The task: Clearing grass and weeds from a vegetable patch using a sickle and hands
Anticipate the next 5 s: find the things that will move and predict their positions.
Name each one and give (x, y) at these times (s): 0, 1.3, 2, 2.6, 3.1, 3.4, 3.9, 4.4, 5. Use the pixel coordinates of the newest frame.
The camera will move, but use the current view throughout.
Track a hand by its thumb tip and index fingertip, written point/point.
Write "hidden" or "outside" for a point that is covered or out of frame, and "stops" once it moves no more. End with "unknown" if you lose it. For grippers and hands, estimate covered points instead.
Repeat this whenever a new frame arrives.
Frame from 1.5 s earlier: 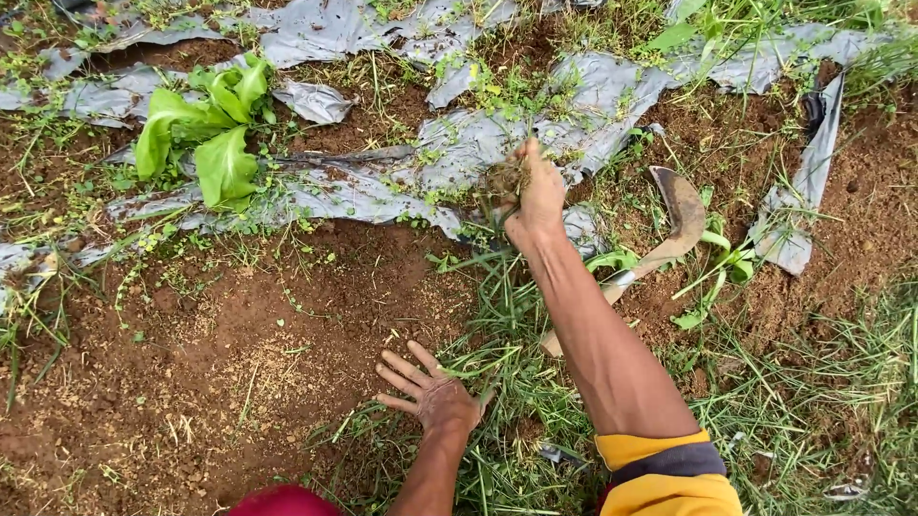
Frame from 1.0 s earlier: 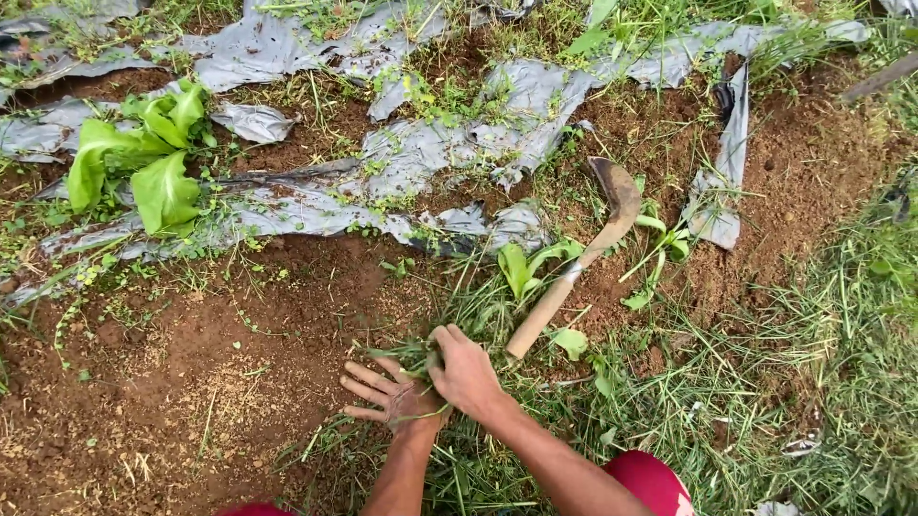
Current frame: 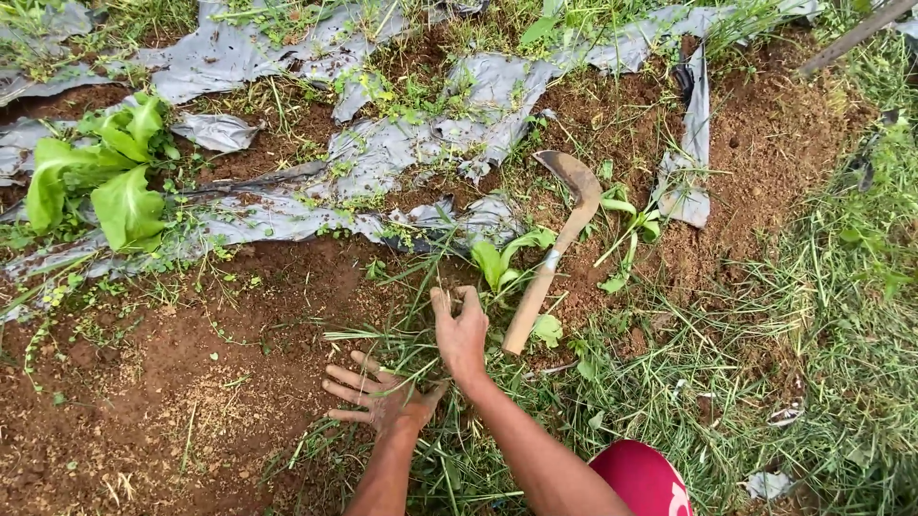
sickle with wooden handle: (562, 242) (562, 242) (562, 242) (581, 240) (638, 313) (626, 317) (661, 298) (709, 365) (790, 174)
handful of pulled grass: (399, 351) (399, 351) (452, 383) (447, 374) (447, 374) (473, 377) hidden hidden hidden
left hand: (450, 386)/(349, 356) (453, 387)/(352, 355) (441, 400)/(344, 357) (439, 388)/(342, 354) (434, 378)/(342, 351) (495, 434)/(510, 396) (514, 462)/(522, 452) (525, 248)/(526, 239) (610, 124)/(603, 89)
right hand: (436, 290)/(443, 297) (465, 267)/(455, 273) (488, 426)/(498, 398) (541, 307)/(538, 310) (594, 378)/(598, 366) (583, 382)/(584, 381) (612, 355)/(611, 348) (658, 414)/(657, 408) (748, 214)/(737, 221)

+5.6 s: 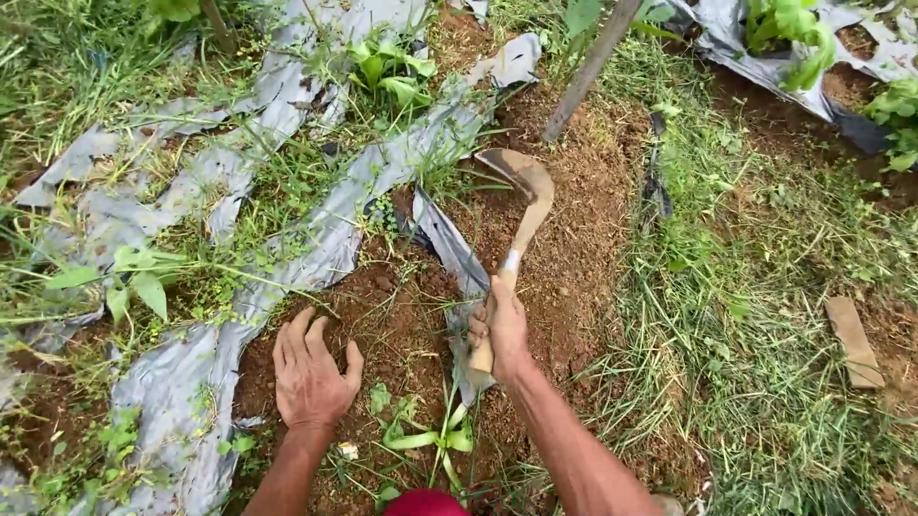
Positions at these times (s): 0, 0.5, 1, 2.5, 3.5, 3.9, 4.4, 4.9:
sickle with wooden handle: (516, 249) (489, 250) (469, 274) (543, 282) stops
long-stemmed weed with broad leaves: (194, 267) (194, 267) (194, 267) (194, 267) (214, 364) (345, 180) (193, 187) (191, 223)
tuft of thin grass: (445, 158) (444, 169) (472, 171) (516, 219) stops
left hand: (350, 345)/(322, 318) (351, 345)/(325, 308) (352, 344)/(328, 314) (306, 320)/(310, 323) (337, 309)/(331, 305) (314, 309)/(309, 307) (299, 339)/(295, 343) (308, 335)/(305, 331)
right hand: (494, 286)/(483, 298) (483, 290)/(475, 306) (474, 309)/(469, 339) (422, 359)/(435, 327) (419, 355)/(437, 320) (419, 358)/(433, 324) (429, 401)/(436, 351) (429, 398)/(434, 351)

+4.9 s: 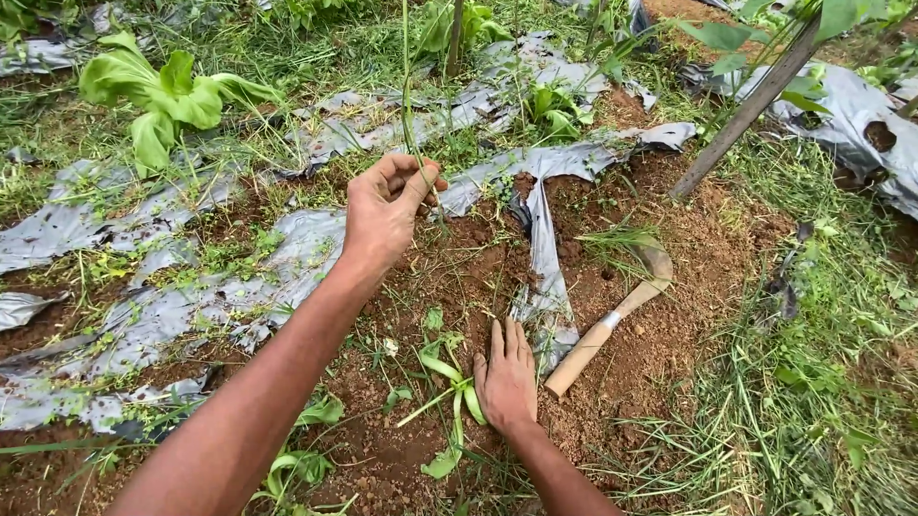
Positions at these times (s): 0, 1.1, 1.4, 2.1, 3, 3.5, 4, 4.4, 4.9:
long-stemmed weed with broad leaves: (406, 79) (377, 81) (417, 244) (478, 226) (449, 255) (406, 109) (448, 149) (456, 150) (443, 149)
left hand: (434, 170)/(433, 166) (417, 167)/(420, 160) (431, 221)/(436, 217) (429, 244)/(434, 240) (447, 244)/(437, 241) (433, 173)/(427, 183) (430, 238)/(432, 237) (439, 239)/(438, 234) (441, 244)/(437, 240)

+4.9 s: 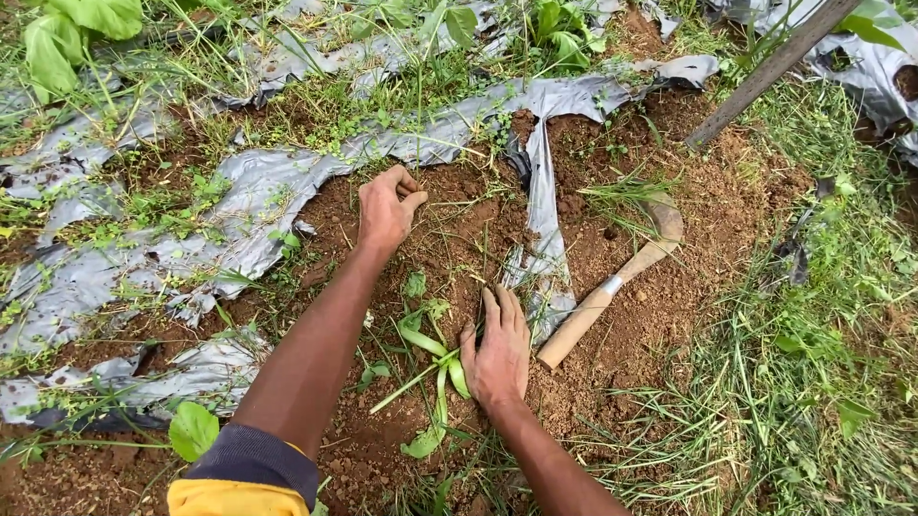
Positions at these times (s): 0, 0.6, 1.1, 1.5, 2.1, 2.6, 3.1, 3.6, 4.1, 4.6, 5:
long-stemmed weed with broad leaves: (423, 79) (428, 94) (428, 94) (413, 222) (432, 235) (424, 241) (420, 238) (411, 203) (393, 219) (399, 227) (380, 224)
left hand: (421, 196)/(416, 192) (428, 212)/(414, 193) (419, 204)/(417, 206) (295, 272)/(306, 259) (306, 301)/(308, 289) (296, 315)/(282, 292) (290, 290)/(292, 291) (367, 295)/(338, 261) (281, 314)/(298, 288) (286, 300)/(273, 302) (276, 304)/(278, 288)

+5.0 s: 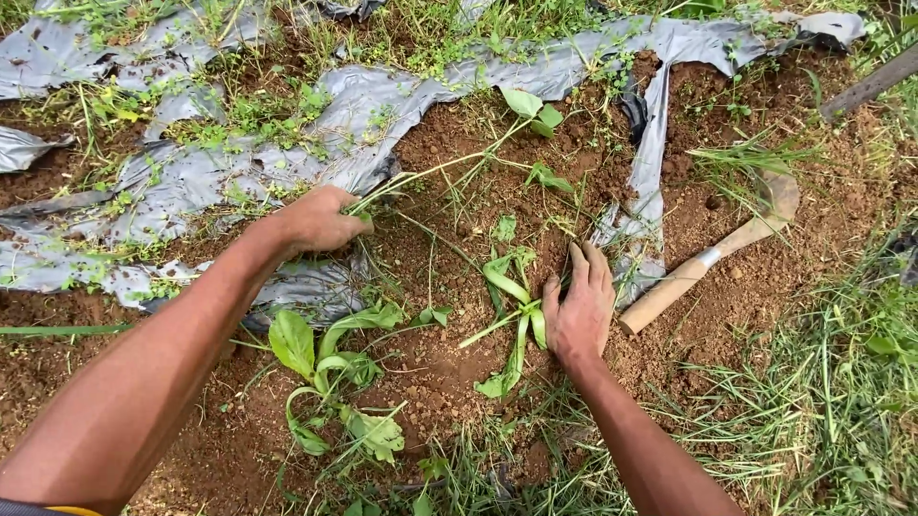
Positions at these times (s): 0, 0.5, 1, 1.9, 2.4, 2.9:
sickle with wooden handle: (723, 248) (723, 248) (751, 261) (480, 359) (473, 375) (480, 370)
long-stemmed weed with broad leaves: (480, 153) (493, 227) (455, 222) (384, 198) (428, 202) (434, 152)
left hand: (368, 222)/(366, 208) (385, 311)/(400, 263) (371, 305)/(369, 292) (370, 292)/(355, 287) (379, 307)/(363, 301) (380, 270)/(358, 259)
right hand: (558, 274)/(574, 241) (570, 262)/(587, 235) (671, 306)/(713, 303) (482, 442)/(494, 381) (463, 452)/(493, 408) (475, 450)/(492, 415)

